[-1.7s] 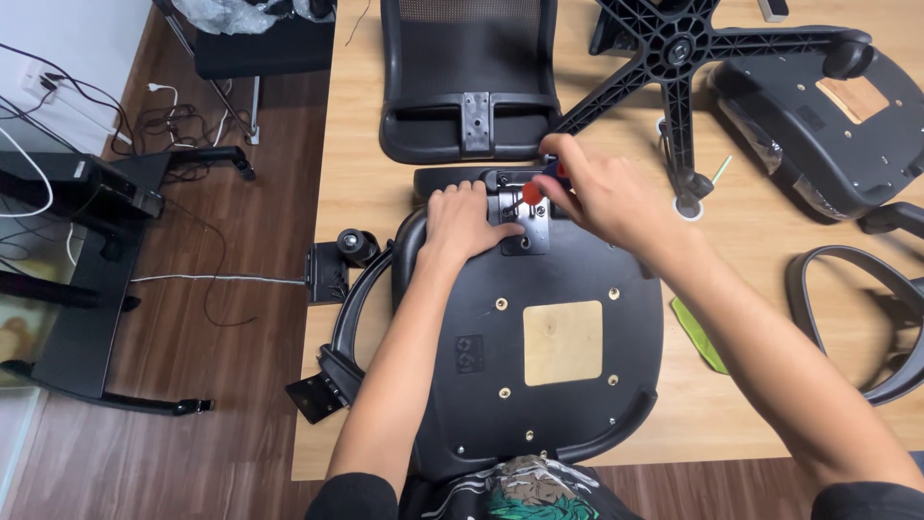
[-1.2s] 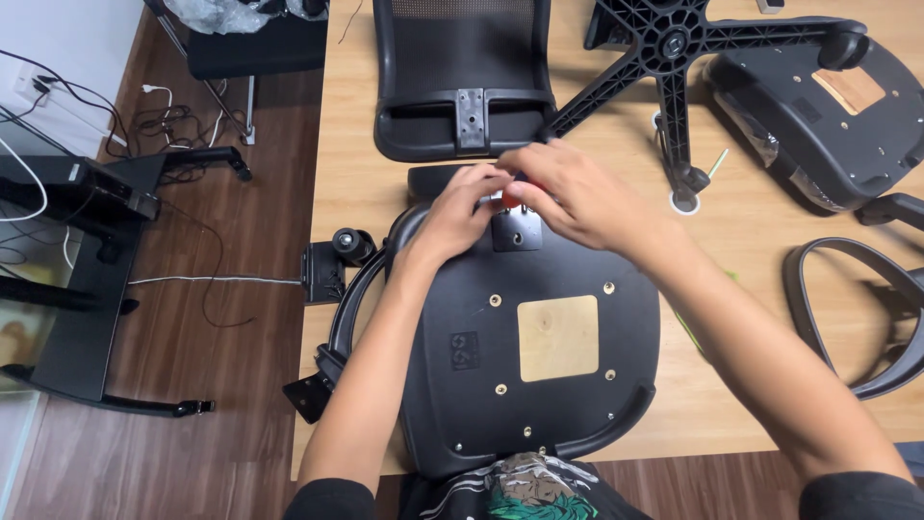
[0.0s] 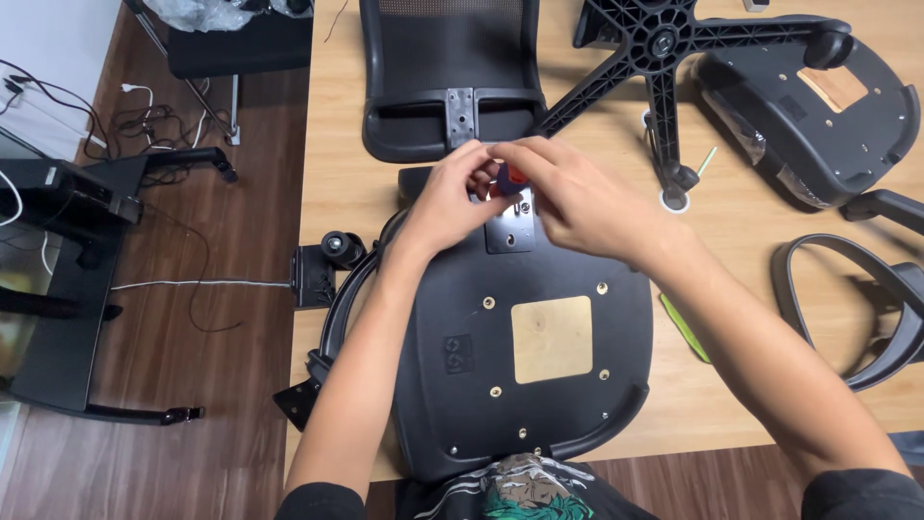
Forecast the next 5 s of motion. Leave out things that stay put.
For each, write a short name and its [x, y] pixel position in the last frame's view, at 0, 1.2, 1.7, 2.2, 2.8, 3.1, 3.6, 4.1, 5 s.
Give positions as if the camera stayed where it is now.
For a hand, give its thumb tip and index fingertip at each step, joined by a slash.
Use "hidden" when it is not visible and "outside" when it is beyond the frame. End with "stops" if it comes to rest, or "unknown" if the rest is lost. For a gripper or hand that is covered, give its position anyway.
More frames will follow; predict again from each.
orange and blue screwdriver: [510, 179] [515, 177] [524, 185] [524, 181] [519, 185] [524, 184] [528, 190] [544, 180] [382, 383]
small black screw: hidden hidden hidden hidden hidden hidden [509, 214] [497, 211] [353, 390]
left hand: [516, 200]/[510, 165] [526, 201]/[516, 183] [523, 202]/[502, 178] [526, 210]/[515, 179] [527, 210]/[513, 195] [517, 210]/[527, 175] [501, 224]/[505, 205] [491, 211]/[493, 197] [352, 393]/[352, 384]
right hand: [540, 195]/[495, 150] [517, 182]/[517, 146] [505, 203]/[528, 169] [545, 206]/[508, 182] [534, 212]/[509, 195] [505, 202]/[534, 174] [551, 197]/[534, 162] [573, 181]/[567, 134] [401, 384]/[391, 357]

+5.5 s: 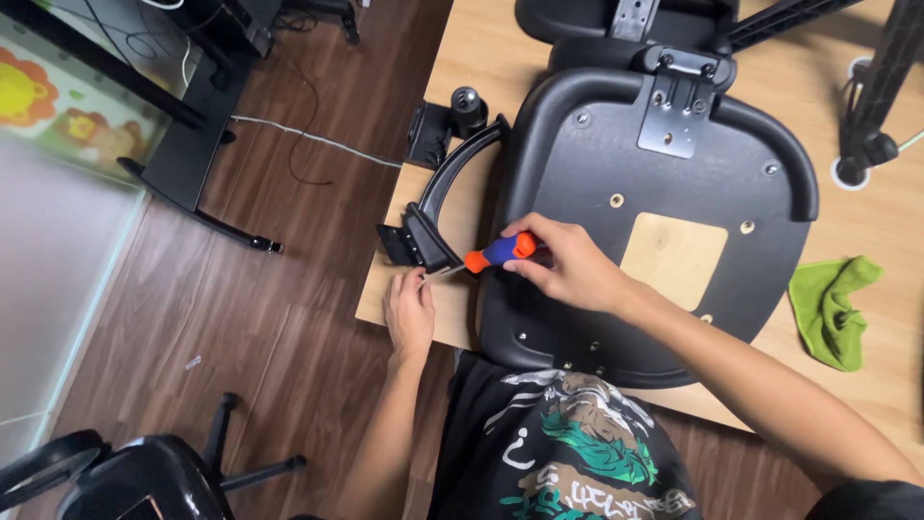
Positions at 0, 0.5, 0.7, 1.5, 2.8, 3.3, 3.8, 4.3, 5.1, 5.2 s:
orange and blue screwdriver: [484, 257] [638, 182] [731, 148] [762, 140] [760, 133] [755, 136] [741, 127] [719, 121] [722, 131] [718, 123]
black loop armrest with metal bracket: [657, 61] [657, 61] [657, 61] [644, 101] [643, 96] stops
small black screw: [699, 105] [699, 105] [699, 105] [699, 105] [699, 105] [699, 105] [699, 105] [696, 129] [686, 137] [686, 135]
left hand: [427, 284]/[422, 270] [525, 192]/[524, 179] [632, 131]/[632, 105] [660, 170]/[628, 83] [665, 167]/[632, 83] [665, 168]/[630, 81] [664, 169]/[630, 83] [665, 167]/[631, 80] [660, 171]/[627, 82] [658, 172]/[628, 81]
right hand: [508, 265]/[510, 234] [676, 201]/[691, 167] [770, 167]/[799, 135] [782, 150]/[825, 116] [784, 144]/[831, 111] [777, 148]/[818, 116] [761, 147]/[778, 108] [702, 124]/[739, 108] [729, 103]/[770, 108] [718, 115]/[752, 97]

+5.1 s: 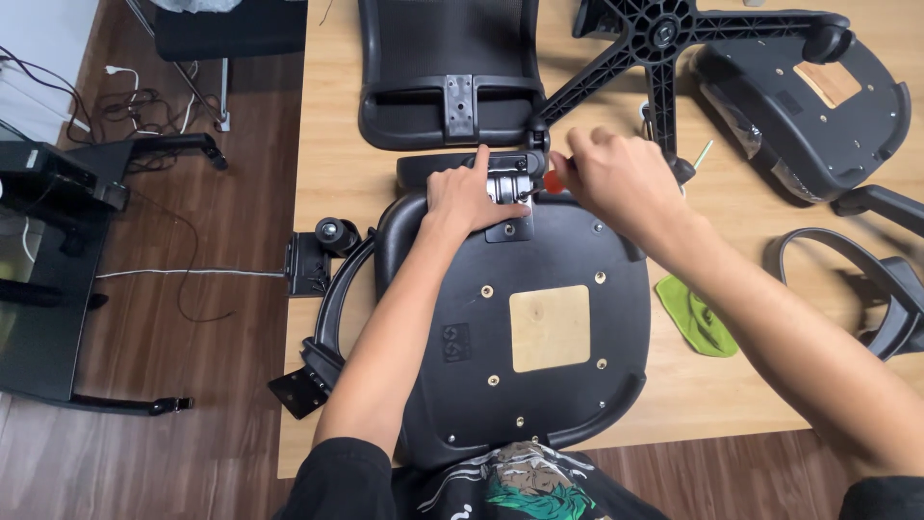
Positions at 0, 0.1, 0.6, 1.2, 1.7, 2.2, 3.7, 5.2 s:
orange and blue screwdriver: [556, 181] [550, 176] [554, 170] [553, 177] [561, 177] [533, 191] [541, 189] [542, 175]
right hand: [553, 159]/[585, 156] [548, 170]/[568, 151] [545, 158]/[573, 109] [590, 192]/[557, 165] [557, 162]/[596, 153] [559, 202]/[528, 180] [580, 197]/[537, 187] [546, 182]/[531, 156]

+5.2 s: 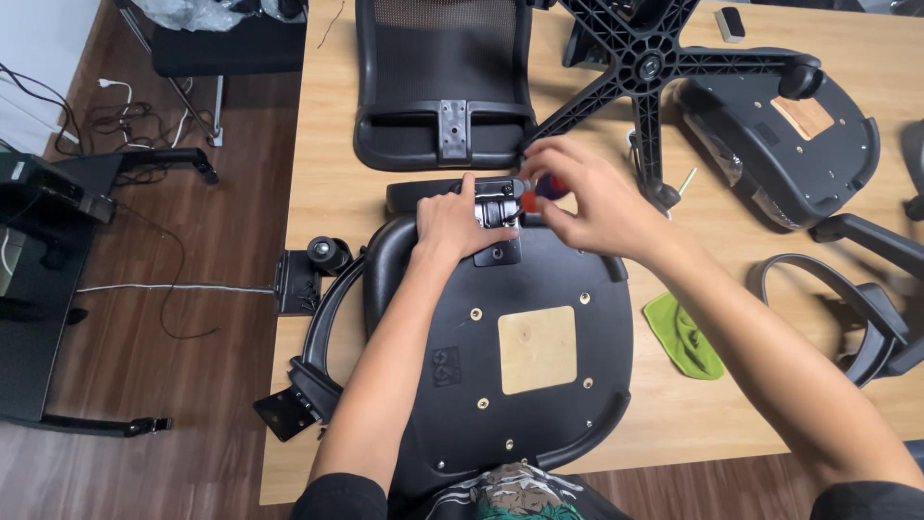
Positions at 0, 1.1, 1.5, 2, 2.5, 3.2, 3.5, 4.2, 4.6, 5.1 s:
orange and blue screwdriver: [537, 198] [544, 201] [545, 201] [552, 199] [541, 202] [542, 210] [551, 211] [538, 209] [553, 212] [550, 205]
right hand: [541, 205]/[527, 179] [544, 187]/[561, 179] [539, 186]/[565, 169] [546, 186]/[553, 150] [564, 217]/[538, 202] [571, 229]/[543, 210] [564, 201]/[581, 196] [580, 228]/[539, 214] [563, 196]/[576, 194] [551, 195]/[562, 176]

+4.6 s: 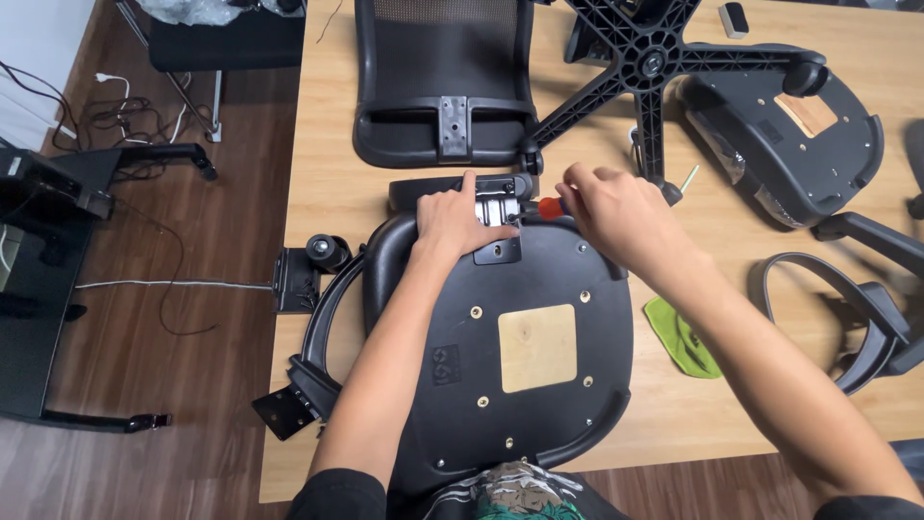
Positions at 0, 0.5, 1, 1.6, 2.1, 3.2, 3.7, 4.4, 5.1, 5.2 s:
orange and blue screwdriver: [553, 208] [550, 201] [551, 205] [580, 191] [557, 198] [535, 207] [532, 206] [445, 256] [392, 343] [394, 338]
black chair seat with pale wood patch: [504, 345] [504, 345] [504, 345] [504, 345] [502, 345] [495, 343] [492, 336] [497, 293] stops
black loop armrest with metal bracket: [472, 189] [472, 190] [473, 189] [470, 189] [467, 188] [467, 188] [466, 180] [482, 154] stops
small black screw: [513, 218] [512, 220] [519, 220] [519, 219] [495, 221] hidden hidden hidden [347, 394] [345, 390]
left hand: [517, 239]/[465, 175] [516, 239]/[466, 174] [520, 239]/[468, 176] [517, 237]/[464, 169] [492, 236]/[448, 167] [480, 250]/[454, 173] [472, 261]/[453, 189] [357, 308]/[353, 296] [347, 400]/[346, 388] [346, 397]/[345, 383]
right hand: [563, 193]/[576, 190] [551, 192]/[562, 172] [577, 220]/[554, 196] [606, 195]/[606, 169] [578, 201]/[581, 178] [557, 206]/[559, 187] [554, 205]/[556, 186] [474, 249]/[474, 226] [416, 334]/[407, 316] [416, 330]/[410, 310]

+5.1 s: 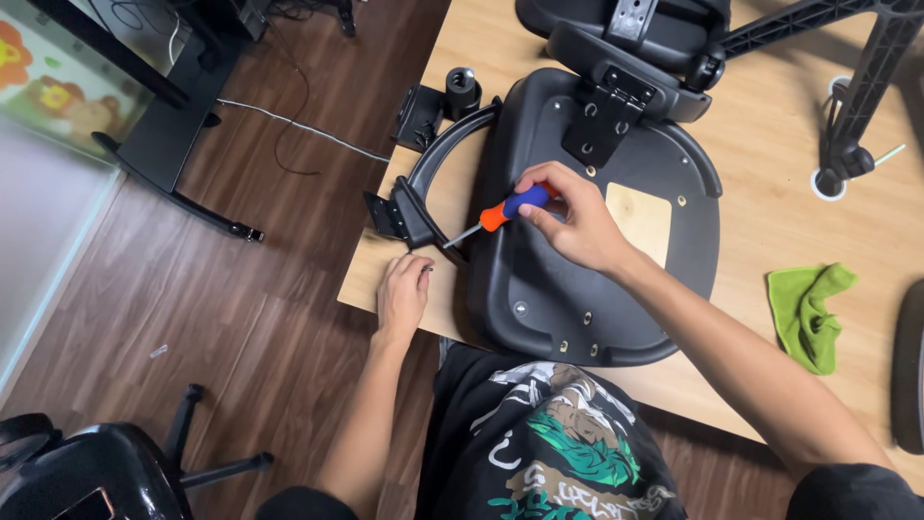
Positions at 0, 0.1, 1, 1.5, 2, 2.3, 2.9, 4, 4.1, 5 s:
orange and blue screwdriver: [500, 214] [502, 211] [661, 197] [597, 161] [539, 148] [503, 158] [521, 175] [522, 196] [535, 188] [681, 190]
black chair seat with pale wood patch: [595, 225] [595, 225] [595, 225] [595, 225] [595, 225] [605, 221] [634, 225] [678, 257] stops
black loop armrest with metal bracket: [625, 72] [625, 72] [625, 72] [625, 72] [625, 72] [625, 72] [625, 72] [625, 72] [625, 72] [633, 99]
left hand: [427, 273]/[429, 262] [427, 269]/[430, 256] [575, 125]/[576, 105] [593, 132]/[588, 133] [553, 99]/[552, 119] [553, 108]/[522, 125] [571, 126]/[552, 144] [548, 153]/[547, 165] [549, 143]/[558, 154] [660, 137]/[636, 120]
right hand: [524, 213]/[522, 192] [524, 211]/[525, 189] [677, 218]/[690, 214] [599, 184]/[613, 169] [639, 189]/[636, 189] [697, 236]/[726, 235] [732, 230]/[748, 256] [738, 191]/[744, 188] [695, 173]/[691, 172] [686, 196]/[678, 199]

